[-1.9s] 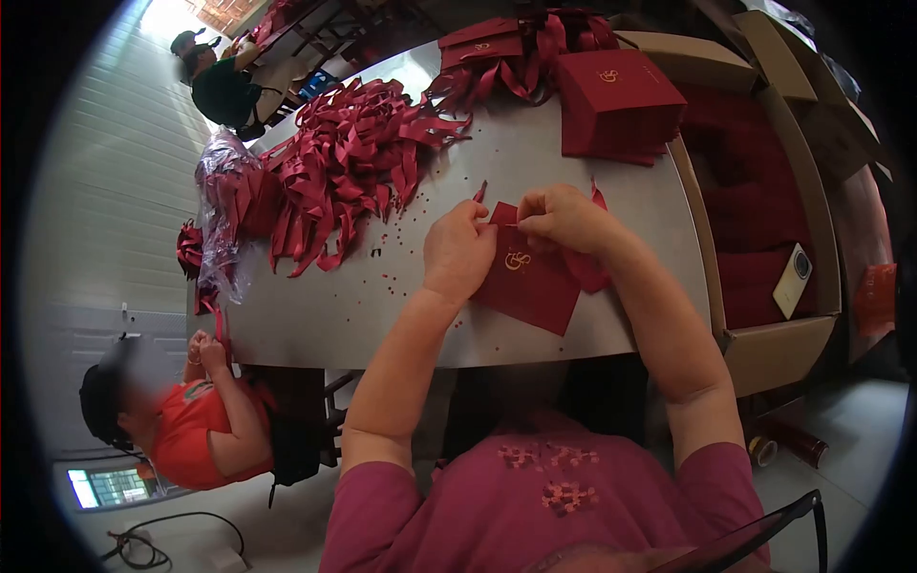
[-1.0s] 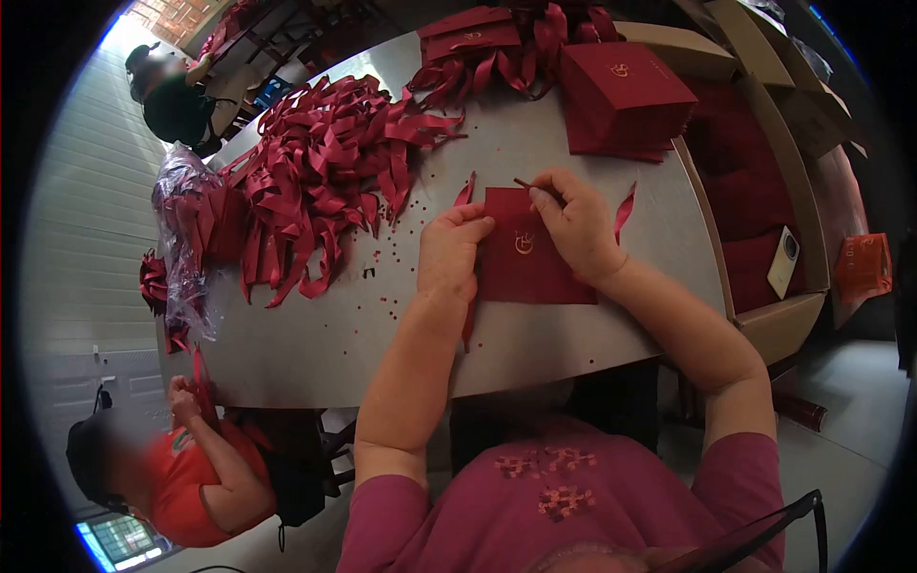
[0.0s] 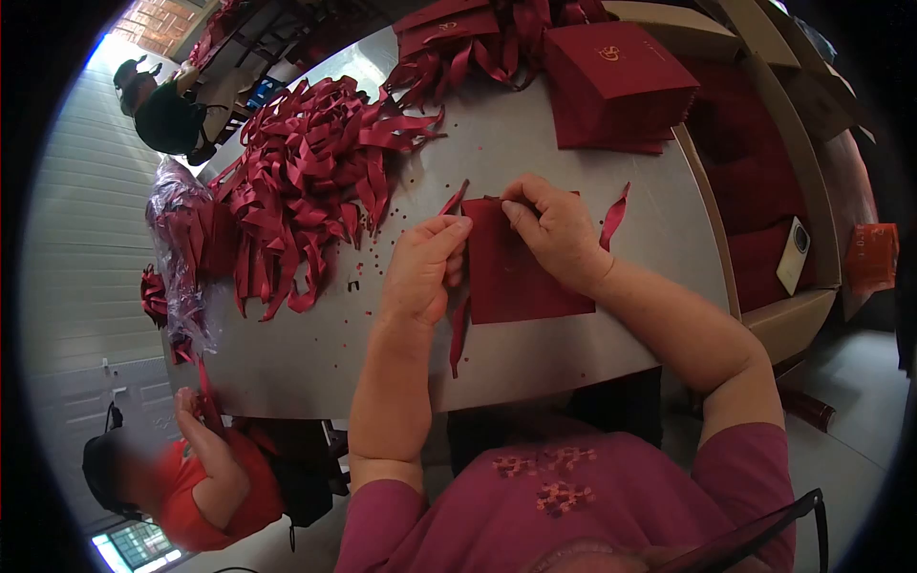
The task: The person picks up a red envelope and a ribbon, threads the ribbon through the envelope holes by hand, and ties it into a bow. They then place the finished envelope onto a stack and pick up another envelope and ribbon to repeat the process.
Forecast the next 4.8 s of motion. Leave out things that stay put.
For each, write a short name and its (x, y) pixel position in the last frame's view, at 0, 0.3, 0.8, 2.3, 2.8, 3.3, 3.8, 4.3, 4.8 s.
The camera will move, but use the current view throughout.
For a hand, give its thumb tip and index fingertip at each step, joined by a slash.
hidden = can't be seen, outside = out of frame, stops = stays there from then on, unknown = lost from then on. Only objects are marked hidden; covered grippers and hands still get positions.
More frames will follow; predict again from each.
red envelope with gold logo and attached ribbon: (526, 262) (524, 267) (523, 261) (522, 264) (524, 266) (530, 265) (543, 272) (542, 262) (546, 271)
red satin ribbon: (612, 223) (610, 225) (611, 223) (608, 225) (609, 224) (609, 232) (618, 236) (620, 276) (625, 241)
left hand: (465, 221)/(466, 221) (460, 222)/(454, 233) (475, 227)/(476, 217) (460, 214)/(476, 211) (461, 223)/(468, 218) (487, 237)/(479, 230) (482, 232)/(494, 214) (476, 236)/(482, 231) (476, 237)/(476, 234)
right hand: (512, 203)/(512, 199) (509, 207)/(509, 202) (512, 204)/(510, 198) (508, 213)/(505, 210) (504, 231)/(508, 223) (505, 234)/(514, 231) (511, 231)/(514, 224) (571, 175)/(575, 174) (643, 144)/(642, 148)

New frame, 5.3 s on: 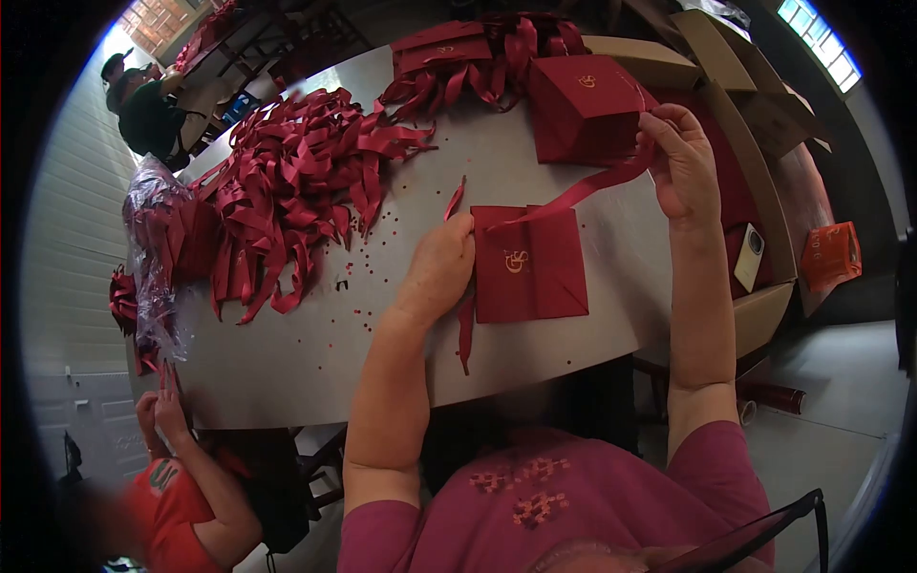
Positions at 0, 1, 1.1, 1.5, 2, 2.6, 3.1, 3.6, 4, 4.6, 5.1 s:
red envelope with gold logo and attached ribbon: (529, 264) (526, 251) (527, 246) (530, 238) (530, 242) (528, 244) (527, 242) (516, 234) stops
red satin ribbon: (576, 193) (543, 223) (560, 234) (632, 231) (579, 164) (576, 177) (570, 164) (544, 162) (530, 160) (534, 144) (528, 148)
left hand: (468, 235)/(468, 236) (465, 230)/(464, 227) (463, 229)/(460, 226) (459, 225)/(461, 219) (465, 228)/(463, 223) (464, 228)/(461, 225) (459, 228)/(461, 220) (457, 223)/(456, 221) (441, 222)/(431, 224) (482, 246)/(475, 229) (494, 254)/(492, 225)
right hand: (650, 117)/(654, 110) (569, 244)/(547, 212) (600, 260)/(574, 226) (741, 280)/(717, 253) (708, 84)/(692, 71) (670, 96)/(643, 82) (702, 97)/(691, 80) (512, 205)/(509, 196) (519, 195)/(511, 191) (521, 187)/(509, 182) (517, 191)/(507, 182)

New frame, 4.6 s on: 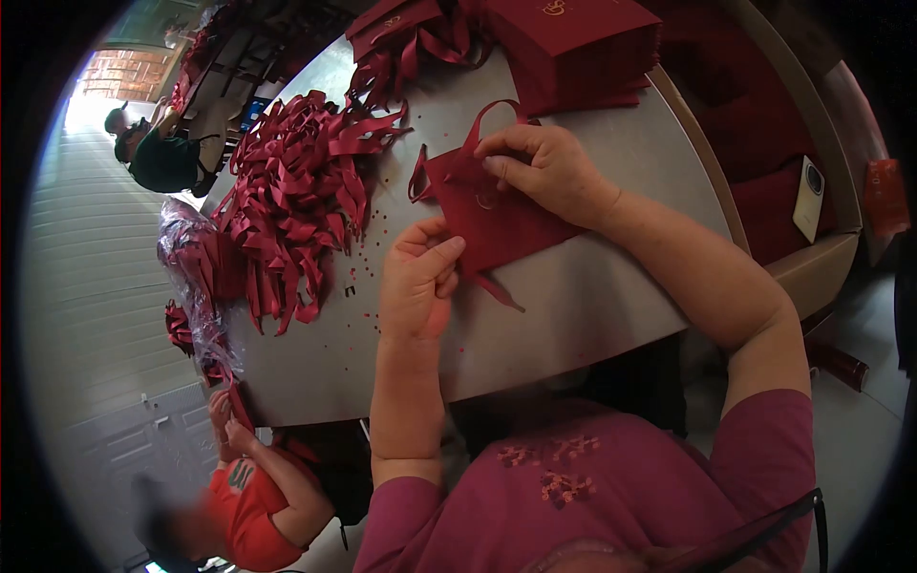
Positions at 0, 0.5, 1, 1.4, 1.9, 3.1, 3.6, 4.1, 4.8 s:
red envelope with gold logo and attached ribbon: (502, 209) (497, 220) (488, 203) (483, 202) (483, 202) (489, 200) (507, 198) stops
red satin ribbon: (496, 106) (490, 112) (472, 119) (464, 121) (476, 138) (487, 125) (491, 151) (516, 132) (511, 134)
left hand: (458, 241)/(449, 222) (464, 254)/(457, 220) (446, 225)/(439, 219) (445, 227)/(440, 221) (464, 235)/(450, 226) (456, 241)/(457, 213) (472, 247)/(485, 236) stops
right hand: (490, 163)/(478, 158) (489, 168)/(476, 159) (490, 207)/(480, 196) (490, 232)/(479, 221) (497, 264)/(491, 255) (494, 230)/(479, 221) (499, 156)/(500, 150) (517, 146)/(517, 140) (519, 115)/(521, 144)

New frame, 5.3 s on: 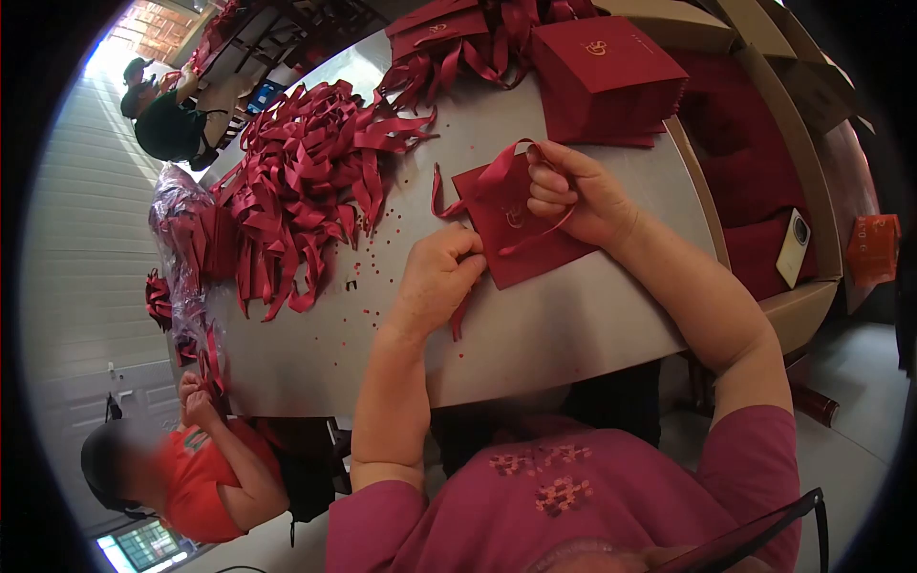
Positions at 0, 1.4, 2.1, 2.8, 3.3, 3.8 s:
red envelope with gold logo and attached ribbon: (524, 215) (516, 223) (514, 228) (511, 230) (510, 229) (508, 218)
red satin ribbon: (530, 146) (511, 180) (510, 200) (476, 243) (476, 243) (460, 263)
left hand: (479, 261)/(484, 257) (447, 234)/(444, 228) (426, 266)/(425, 261) (367, 283)/(367, 276) (461, 234)/(461, 214) (469, 210)/(464, 194)
right hand: (545, 144)/(541, 161) (526, 171)/(526, 178) (521, 174)/(499, 165) (505, 190)/(490, 183) (505, 200)/(495, 204) (508, 291)/(505, 279)

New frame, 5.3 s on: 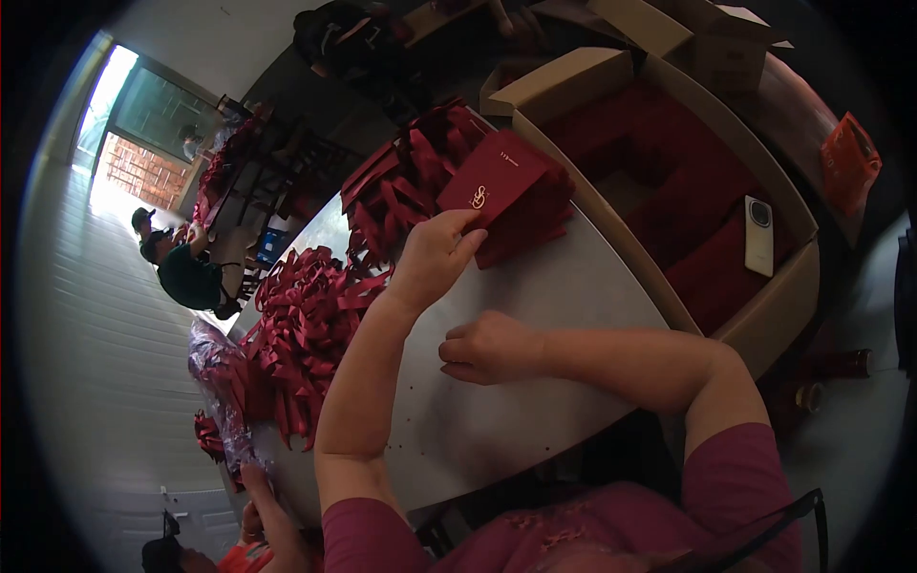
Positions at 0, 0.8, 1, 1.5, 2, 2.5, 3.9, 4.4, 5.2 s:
red envelope with gold logo: (494, 180) (464, 276) (447, 263) (439, 284) (444, 281) (445, 279) (463, 178) (463, 192) (463, 192)
red envelope with gold logo: hidden (364, 329) (352, 330) (412, 350) (433, 368) (436, 376) (436, 378) (443, 384) (455, 376)
left hand: (481, 235)/(473, 215) (327, 373)/(342, 365) (315, 375)/(329, 365) (377, 389)/(377, 378) (422, 422)/(393, 391) (404, 398)/(396, 392) (409, 367)/(416, 347) (421, 376)/(428, 360) (427, 372)/(425, 355)
right hand: (451, 372)/(458, 360) (461, 312)/(459, 295) (455, 315)/(447, 294) (457, 284)/(454, 270) (460, 349)/(427, 296) (457, 364)/(424, 304) (485, 178)/(488, 165) (358, 319)/(353, 317) (354, 367)/(350, 366)

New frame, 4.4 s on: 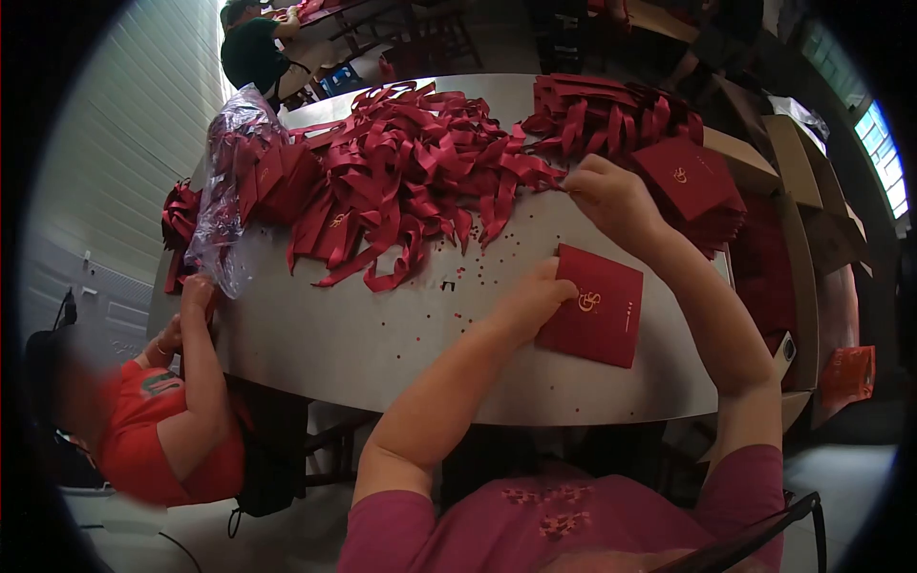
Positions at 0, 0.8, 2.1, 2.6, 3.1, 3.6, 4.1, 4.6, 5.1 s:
red envelope with gold logo: (592, 305) (597, 305) (597, 294) (601, 298) (602, 303) (608, 295) (611, 296) (606, 293) (615, 293)
red satin ribbon: hidden (460, 215) (697, 112) (806, 247) (660, 368) (675, 366) (596, 273) (589, 269) (597, 270)
left hand: (578, 285)/(588, 275) (573, 285)/(570, 268) (571, 278)/(577, 251) (568, 258)/(580, 254) (565, 261)/(568, 259) (572, 261)/(577, 256) stops
right hand: (576, 192)/(573, 187) (485, 230)/(480, 226) (771, 61)/(757, 56) (842, 150)/(829, 143) (595, 271)/(595, 273) (603, 274)/(603, 274) (602, 274)/(604, 275) (595, 276)/(601, 271) (604, 273)/(609, 271)

